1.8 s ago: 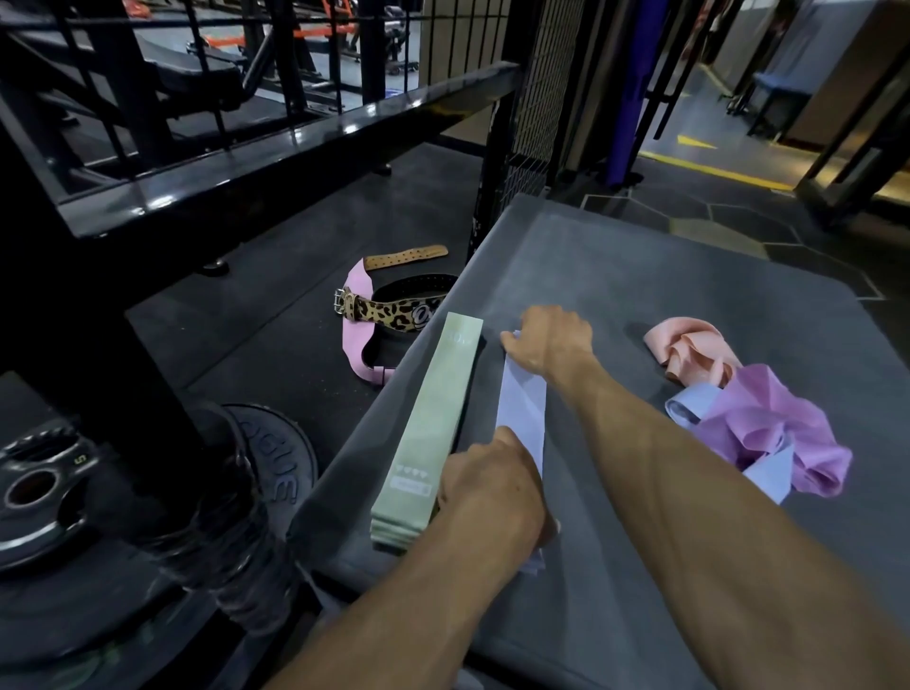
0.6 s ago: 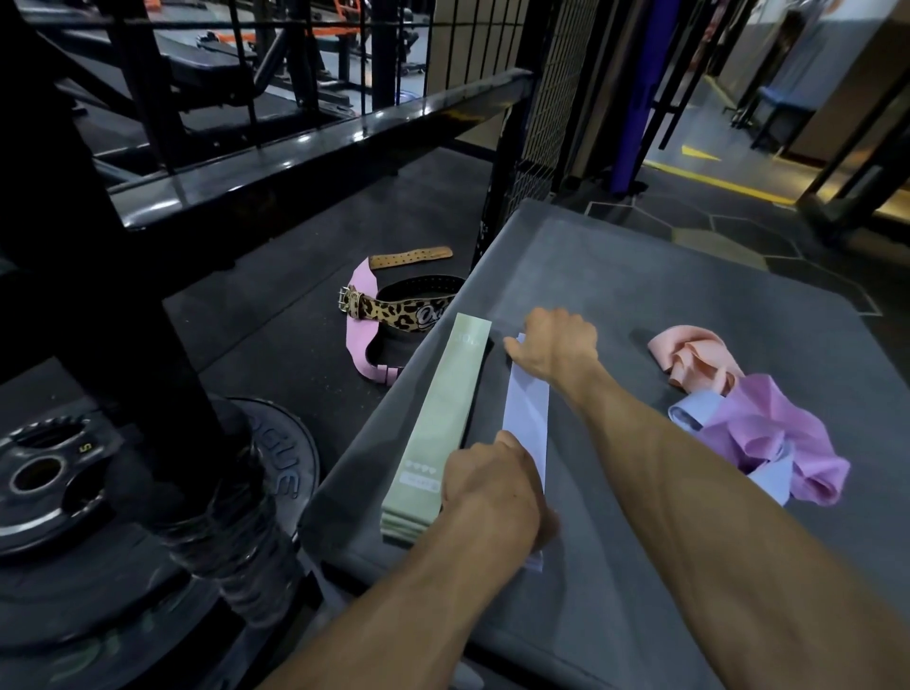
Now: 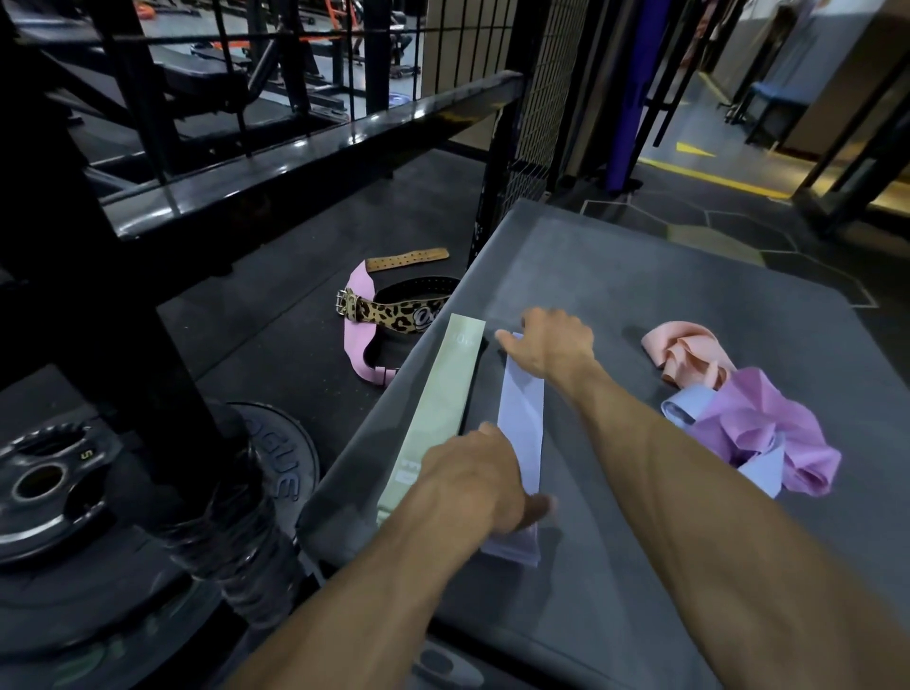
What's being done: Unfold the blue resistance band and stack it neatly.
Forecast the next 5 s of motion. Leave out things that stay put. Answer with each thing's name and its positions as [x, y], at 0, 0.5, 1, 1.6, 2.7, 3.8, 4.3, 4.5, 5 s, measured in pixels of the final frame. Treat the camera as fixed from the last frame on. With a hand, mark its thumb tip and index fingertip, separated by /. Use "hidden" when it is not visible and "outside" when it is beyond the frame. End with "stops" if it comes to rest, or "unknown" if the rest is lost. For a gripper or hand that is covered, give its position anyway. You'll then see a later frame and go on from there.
blue resistance band: [761, 468] [761, 468] [761, 468] [761, 468] outside [733, 424] [701, 472] [677, 510] [643, 438]
left hand: [552, 494]/[488, 450] [530, 556]/[471, 547] [521, 557]/[520, 533] [549, 547]/[543, 537] [644, 539]/[637, 533] [763, 460]/[718, 487] [773, 522]/[677, 528] [746, 530]/[660, 542] [631, 511]/[631, 516]
right hand: [507, 330]/[534, 339] [545, 365]/[562, 348] [596, 510]/[597, 510] [730, 534]/[731, 484] outside outside [802, 375]/[859, 333] [806, 369]/[768, 367] [765, 283]/[775, 277]

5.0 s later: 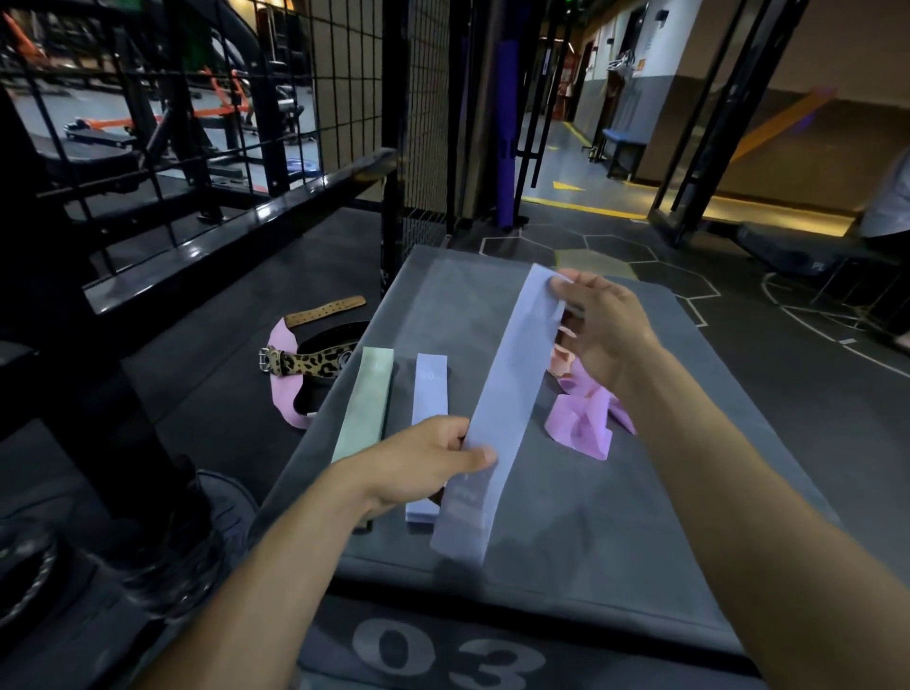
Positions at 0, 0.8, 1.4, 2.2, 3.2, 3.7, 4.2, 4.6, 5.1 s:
blue resistance band: [505, 405] [424, 410] [427, 412] [421, 418] [418, 412] [415, 413] [428, 402] stops
left hand: [492, 449]/[498, 456] [425, 461]/[407, 465] [439, 468]/[428, 473] [430, 487]/[409, 513] [450, 496]/[423, 479] [464, 500]/[425, 490] [419, 465]/[406, 464] [444, 449]/[432, 452] [478, 452]/[468, 459]
right hand: [549, 288]/[552, 283] [448, 342]/[444, 337] [435, 359]/[435, 353] [429, 358]/[430, 357] [429, 357]/[426, 357] [411, 359]/[430, 361] [424, 349]/[428, 352] [472, 348]/[459, 345] [592, 421]/[592, 403]

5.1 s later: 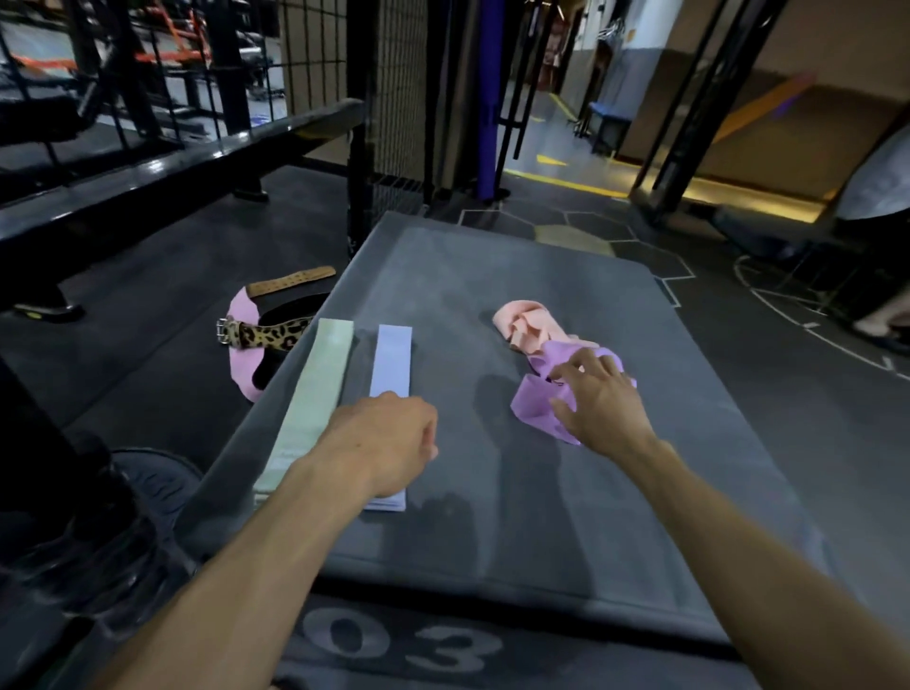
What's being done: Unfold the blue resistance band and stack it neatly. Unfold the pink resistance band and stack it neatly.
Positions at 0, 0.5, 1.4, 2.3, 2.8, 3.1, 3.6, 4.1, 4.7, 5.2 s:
purple resistance band: [542, 403] [558, 384] [543, 563] [600, 559] [565, 473] [521, 445] [486, 411] [498, 427] [612, 490] [639, 447]
left hand: [434, 434]/[424, 442] [456, 431]/[445, 433] [546, 448]/[570, 411] [603, 352]/[631, 370] [515, 351]/[530, 345] [511, 309]/[529, 287] [356, 304]/[369, 282] [360, 351]/[371, 341] [506, 499]/[507, 517] [606, 526]/[604, 540]
right hand: [560, 401]/[561, 382] [569, 366]/[572, 373] [574, 453]/[596, 483] [551, 461]/[558, 487] [566, 417]/[578, 462] [513, 500]/[502, 481] [585, 455]/[576, 457] [617, 445]/[610, 452] [706, 423]/[700, 419] [667, 377]/[659, 364]

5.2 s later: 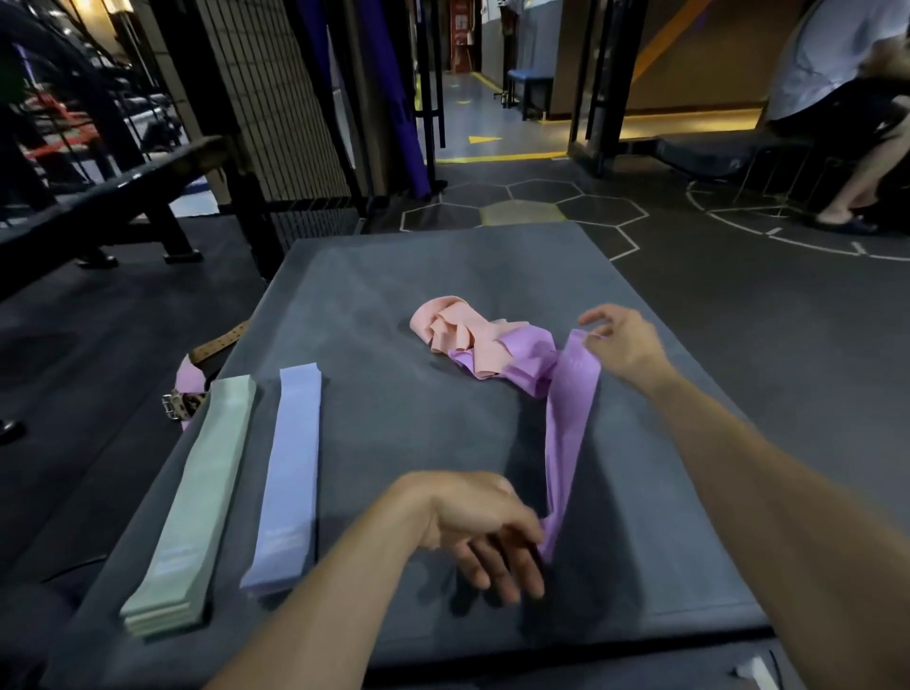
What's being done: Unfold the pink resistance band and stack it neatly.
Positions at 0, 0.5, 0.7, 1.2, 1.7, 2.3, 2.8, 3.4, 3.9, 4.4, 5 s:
purple resistance band: [566, 431] [548, 449] [535, 481] stops
pink resistance band: hidden [483, 335] [481, 334] [483, 292] [454, 314] [463, 390] [446, 479] [470, 478] [469, 454] [428, 463] [419, 452]
pink resistance band: hidden [496, 353] [493, 355] [500, 331] [467, 398] [538, 510] [566, 448] [535, 510] stops
left hand: [535, 537]/[533, 556] [459, 330]/[459, 324] [464, 326]/[458, 308] [450, 255]/[454, 254] [443, 205]/[450, 248] [412, 380]/[426, 401] [406, 354]/[416, 338] [414, 349]/[425, 339] [394, 359]/[406, 355] [347, 334]/[371, 330] [302, 339]/[357, 333]
right hand: [593, 341]/[582, 329] [586, 357]/[579, 347] [578, 348]/[577, 329] [543, 372]/[541, 370] [478, 364]/[489, 303] [509, 398]/[496, 375] [588, 385]/[594, 374] [462, 382]/[466, 422] [478, 346]/[428, 409] [436, 398]/[428, 409] [408, 391]/[405, 403]

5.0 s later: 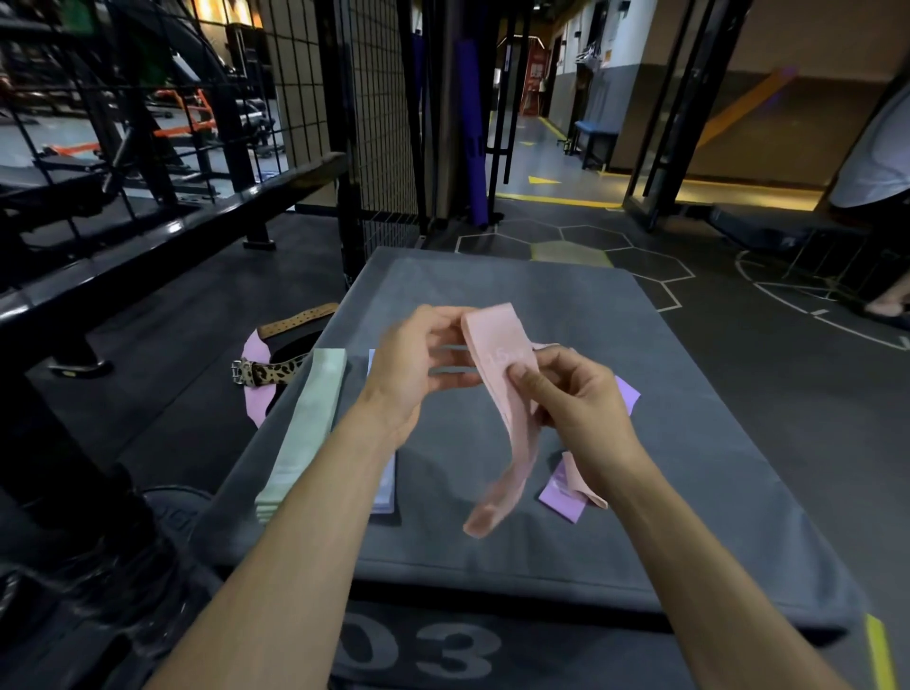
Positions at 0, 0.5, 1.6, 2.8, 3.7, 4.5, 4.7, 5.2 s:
pink resistance band: [516, 413] [476, 407] [451, 421] [446, 421] [450, 425] [463, 446] stops
pink resistance band: [580, 481] [580, 481] [580, 481] [580, 481] [580, 481] [638, 443] [630, 420] [589, 436]
left hand: [449, 317]/[486, 320] [427, 309]/[443, 310] [436, 342]/[437, 346] [437, 351]/[433, 352] [435, 348]/[437, 351] [594, 474]/[596, 460] [598, 392]/[607, 387] [567, 328]/[585, 319]
right hand: [517, 367]/[511, 376] [487, 433]/[494, 442] [457, 499]/[477, 474] [448, 489]/[461, 487] [452, 483]/[469, 488] [660, 425]/[652, 427] [673, 399]/[664, 395] [609, 363]/[576, 378]

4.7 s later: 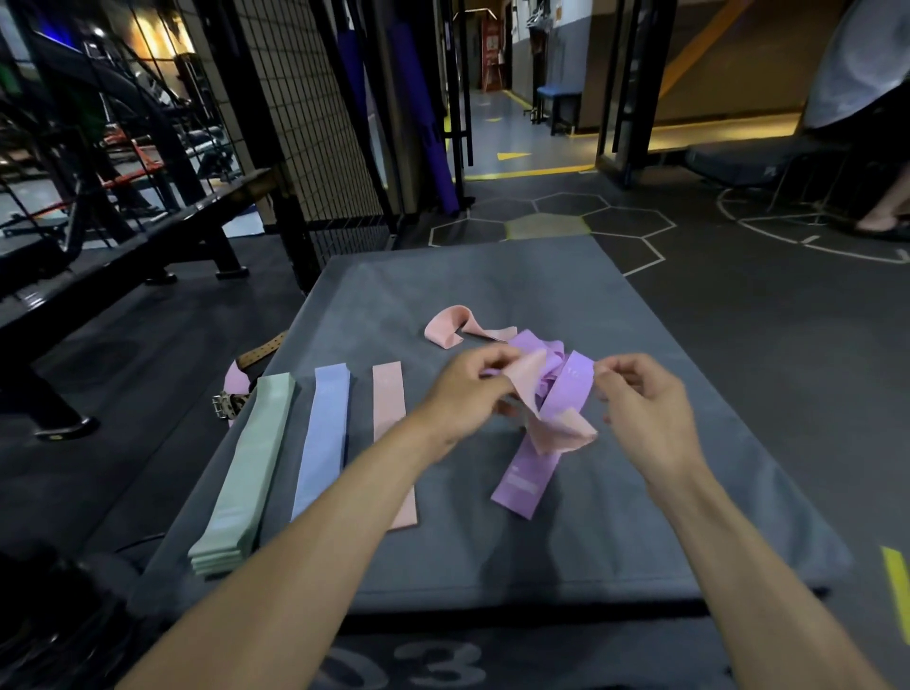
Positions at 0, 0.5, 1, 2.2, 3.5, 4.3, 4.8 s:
pink resistance band: [545, 410] [478, 442] [481, 441] [400, 390] [403, 396] [394, 433] [396, 437]
left hand: [525, 380]/[535, 372] [462, 322]/[483, 308] [414, 367]/[438, 339] [268, 372]/[280, 373] [338, 502]/[330, 469] [380, 503]/[388, 503] [385, 500]/[397, 511]
right hand: [603, 375]/[592, 372] [507, 354]/[478, 376] [478, 371]/[464, 386] [523, 382]/[528, 377] [443, 292]/[441, 292] [375, 366]/[380, 361] [378, 367]/[381, 364]

